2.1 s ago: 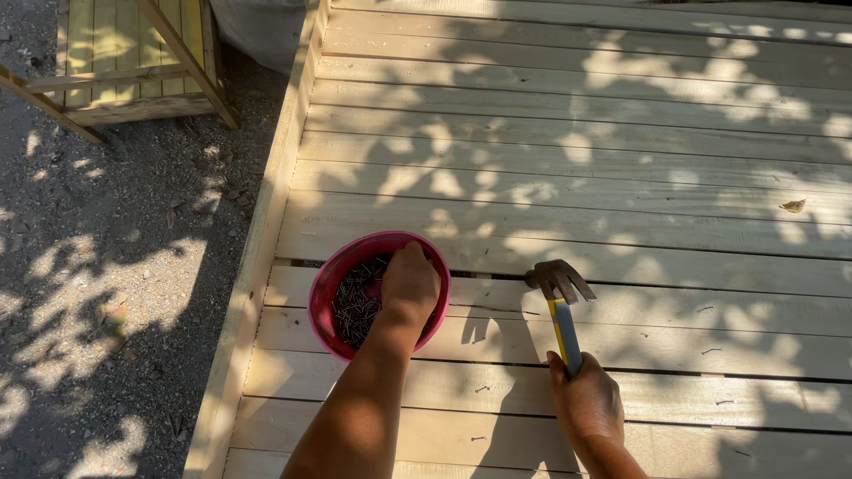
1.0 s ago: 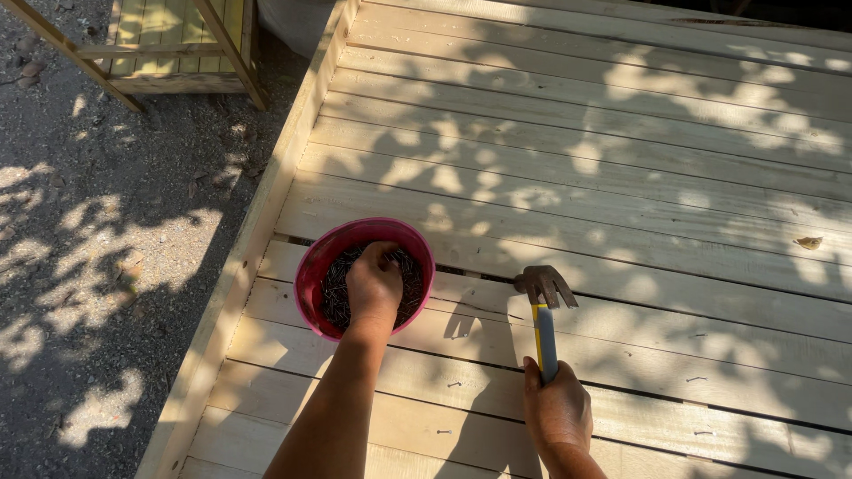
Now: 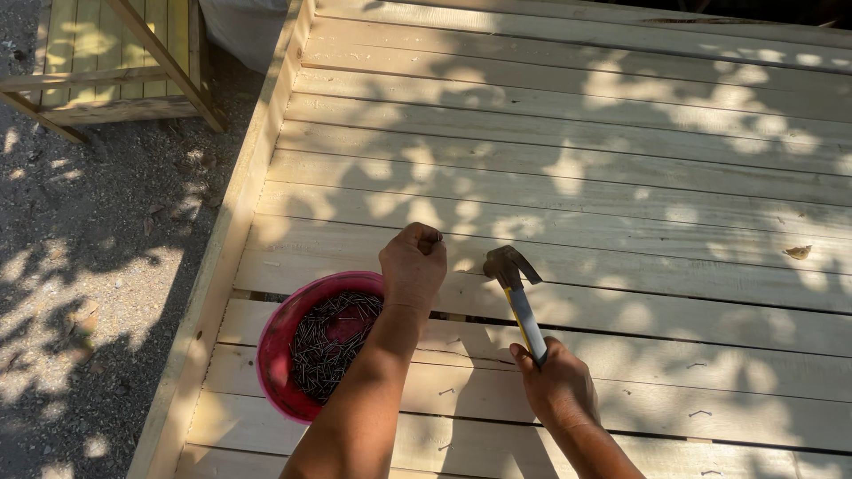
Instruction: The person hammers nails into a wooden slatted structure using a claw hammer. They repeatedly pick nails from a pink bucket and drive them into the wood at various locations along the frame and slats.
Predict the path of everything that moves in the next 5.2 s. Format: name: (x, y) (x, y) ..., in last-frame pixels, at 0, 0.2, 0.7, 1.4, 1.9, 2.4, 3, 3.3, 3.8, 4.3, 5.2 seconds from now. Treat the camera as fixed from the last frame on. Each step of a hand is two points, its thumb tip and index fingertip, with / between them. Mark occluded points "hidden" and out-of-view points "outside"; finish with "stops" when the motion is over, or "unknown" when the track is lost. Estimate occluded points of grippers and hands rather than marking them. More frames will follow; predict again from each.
claw hammer with grey and yellow handle: (520, 306) (524, 305) (524, 306) (526, 308) (517, 279) (515, 276) (515, 266) (503, 265) (525, 321) (551, 360) (561, 377)
small steel nail: (429, 241) (440, 231) (462, 248) (466, 251) stops
left hand: (441, 243)/(440, 241) (448, 236)/(448, 234) (465, 245)/(464, 245) (469, 249)/(466, 249) (468, 252)/(466, 251) (453, 264)/(454, 256) (447, 285)/(448, 256) (447, 286)/(449, 257) (450, 293)/(446, 254) (360, 338)/(356, 326) (362, 330)/(368, 323)
right hand: (514, 348)/(532, 371) (514, 342)/(526, 361) (517, 342)/(529, 366) (517, 346)/(532, 369) (503, 315)/(522, 333) (504, 311)/(529, 328) (503, 308)/(523, 324) (496, 308)/(516, 326) (512, 360)/(531, 381) (537, 402)/(554, 422) (546, 419)/(564, 438)

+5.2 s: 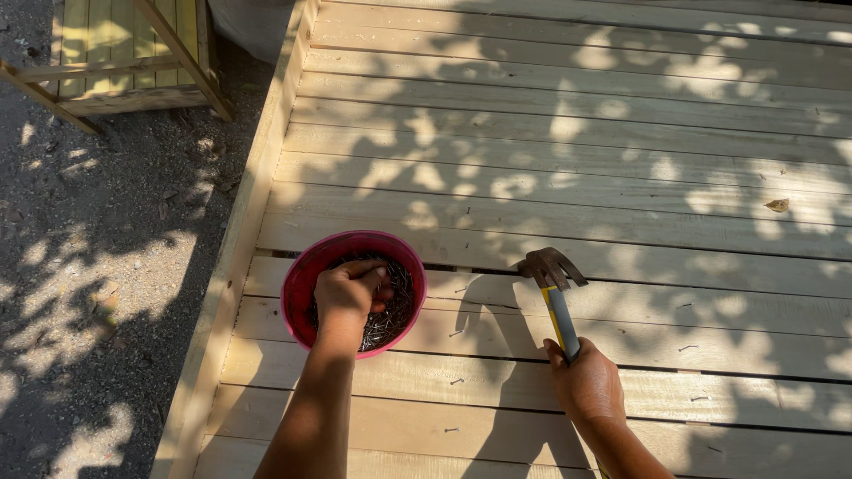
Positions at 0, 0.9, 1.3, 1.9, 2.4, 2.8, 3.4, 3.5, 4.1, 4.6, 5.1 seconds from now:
claw hammer with grey and yellow handle: (558, 307) (582, 297) (695, 283) (770, 299) (768, 308) (785, 291) (766, 299) (776, 295) (762, 299) (754, 313) (602, 309)
small steel nail: hidden (456, 255) (586, 262) (692, 261) (694, 270) (689, 266) stops
left hand: (378, 269)/(383, 264) (452, 246)/(452, 241) (600, 261)/(606, 259) (701, 260)/(703, 259) (696, 269)/(696, 266) (695, 266)/(695, 264) (679, 268)/(685, 266) (668, 272)/(671, 273) (660, 271)/(667, 273) (663, 306)/(665, 285) (434, 268)/(430, 259)
right hand: (545, 343)/(562, 361) (579, 336)/(595, 353) (693, 325)/(710, 349) (765, 334)/(773, 355) (764, 343)/(773, 359) (776, 329)/(782, 350) (764, 337)/(767, 350) (771, 334)/(775, 350) (751, 336)/(754, 346) (733, 347)/(741, 370) (597, 352)/(608, 365)

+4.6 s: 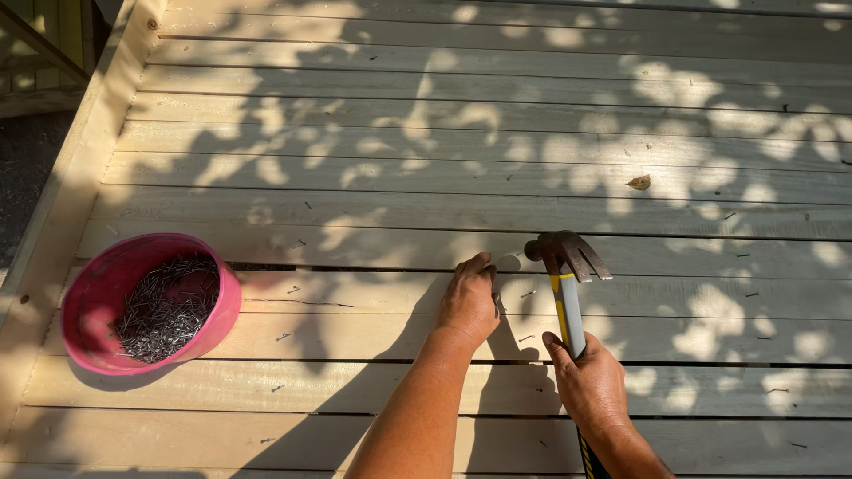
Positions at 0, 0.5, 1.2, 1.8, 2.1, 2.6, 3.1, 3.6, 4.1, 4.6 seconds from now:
claw hammer with grey and yellow handle: (567, 297) (399, 302) (347, 314) (391, 311) (405, 307) (555, 264) (568, 264) (568, 264) (566, 245) (566, 233)
small steel nail: hidden hidden hidden hidden (200, 260) (435, 227) (507, 206) (515, 212) stops
left hand: (488, 294)/(492, 271) (218, 268)/(214, 258) (181, 281)/(179, 278) (160, 283)/(161, 271) (196, 263)/(207, 249) (434, 227)/(437, 225) (506, 207)/(509, 207) (513, 213)/(513, 213) (513, 217)/(514, 216) (490, 235)/(492, 234)
right hand: (542, 334)/(557, 357) (383, 349)/(408, 361) (331, 361)/(364, 365) (374, 359)/(401, 371) (392, 355)/(418, 370) (537, 303)/(557, 333) (558, 297)/(571, 314) (557, 299)/(571, 317) (554, 281)/(567, 297) (552, 271)/(565, 293)

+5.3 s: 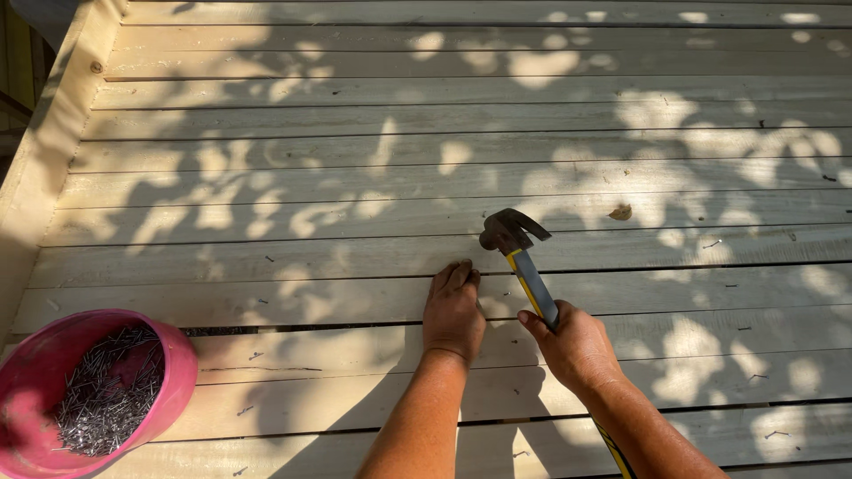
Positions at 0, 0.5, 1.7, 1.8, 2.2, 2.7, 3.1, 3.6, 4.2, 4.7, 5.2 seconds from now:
claw hammer with grey and yellow handle: (527, 273) (542, 276) outside outside outside outside outside outside outside outside outside
left hand: (464, 299)/(472, 273) (464, 310)/(472, 271) outside outside outside outside outside outside outside outside outside
right hand: (520, 317)/(544, 337) (526, 322)/(544, 342) outside outside outside outside outside outside outside outside outside

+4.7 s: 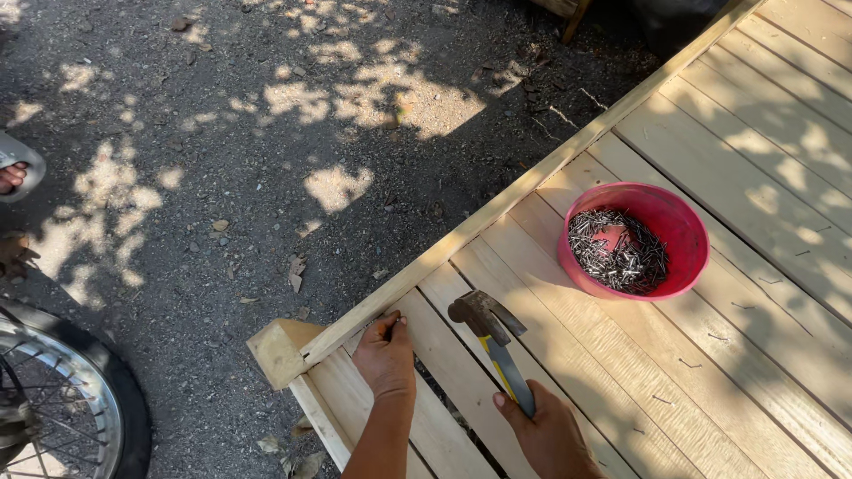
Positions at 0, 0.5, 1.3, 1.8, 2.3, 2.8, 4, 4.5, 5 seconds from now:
claw hammer with grey and yellow handle: (501, 357) (483, 359) (481, 354) (459, 332) (477, 340) (479, 362) (456, 369) (463, 363) (479, 368)
small steel nail: (397, 319) (408, 299) (413, 294) (410, 297) (410, 295) hidden hidden hidden hidden
left hand: (401, 317)/(398, 313) (411, 300)/(410, 295) (414, 298)/(410, 293) (412, 300)/(412, 297) (414, 301)/(407, 291) (411, 362)/(403, 319) (400, 361)/(404, 322) (398, 359)/(402, 323) (419, 313)/(410, 288)
right hand: (496, 394)/(519, 414) (482, 392)/(508, 408) (478, 387)/(501, 402) (455, 367)/(481, 383) (471, 376)/(495, 390) (481, 407)/(501, 417) (434, 406)/(456, 388) (439, 402)/(458, 407) (459, 408)/(480, 416)

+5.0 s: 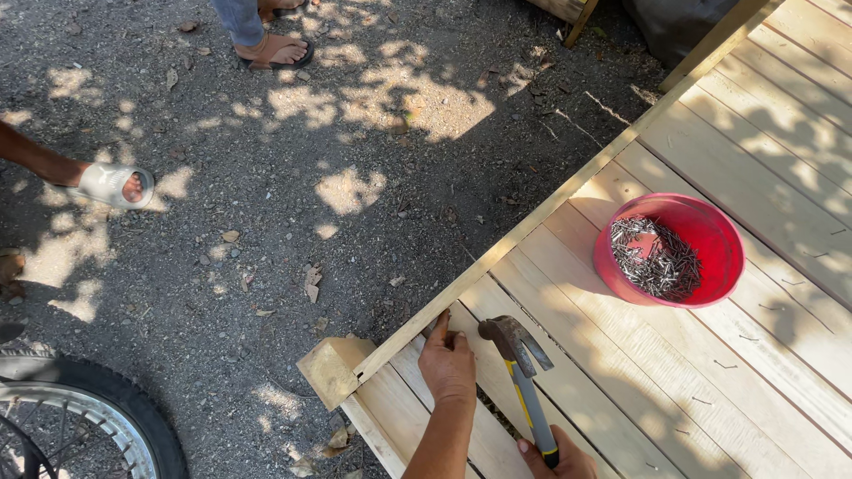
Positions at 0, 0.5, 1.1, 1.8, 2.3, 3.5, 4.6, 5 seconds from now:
claw hammer with grey and yellow handle: (523, 386) (523, 385) (501, 370) (522, 371) (526, 394) (498, 381) (516, 380) (510, 384)
small steel nail: hidden hidden hidden hidden hidden hidden (483, 326) (420, 379)
left hand: (462, 334)/(448, 308) (464, 337)/(457, 312) (451, 360)/(445, 324) (449, 360)/(443, 328) (465, 342)/(453, 304) (660, 277)/(656, 279) (485, 336)/(484, 320) (422, 381)/(416, 371)
right hand: (508, 428)/(528, 434) (511, 429)/(530, 438) (507, 418)/(528, 424) (516, 413)/(535, 414) (529, 436)/(545, 442) (553, 431)/(562, 418) (548, 424)/(563, 416) (523, 437)/(529, 424)

